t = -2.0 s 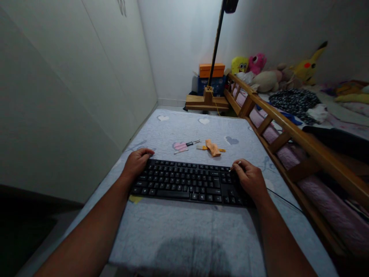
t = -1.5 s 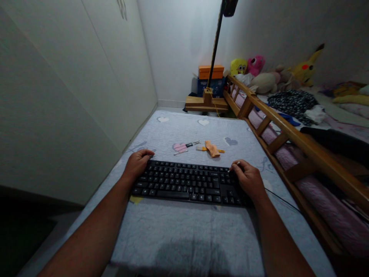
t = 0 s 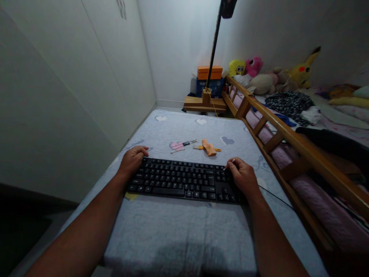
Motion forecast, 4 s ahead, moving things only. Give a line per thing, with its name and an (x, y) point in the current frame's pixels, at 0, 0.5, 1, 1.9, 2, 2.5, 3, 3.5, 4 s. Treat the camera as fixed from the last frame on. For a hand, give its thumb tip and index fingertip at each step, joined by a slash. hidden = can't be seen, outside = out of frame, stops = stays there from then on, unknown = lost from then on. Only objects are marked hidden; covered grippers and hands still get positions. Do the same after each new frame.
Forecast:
left hand: (143, 155)/(147, 156) (142, 154)/(146, 155) (143, 154)/(147, 155) (145, 154)/(149, 154) (146, 153)/(150, 152) stops

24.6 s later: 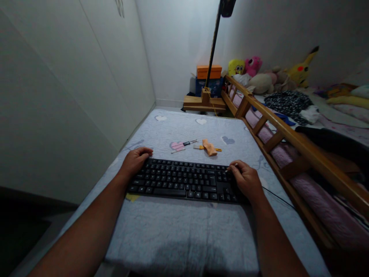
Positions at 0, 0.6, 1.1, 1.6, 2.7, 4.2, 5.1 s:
white cotton swab: (232, 167) (234, 167) (236, 167) (236, 168) (237, 170) (238, 172) (233, 173)

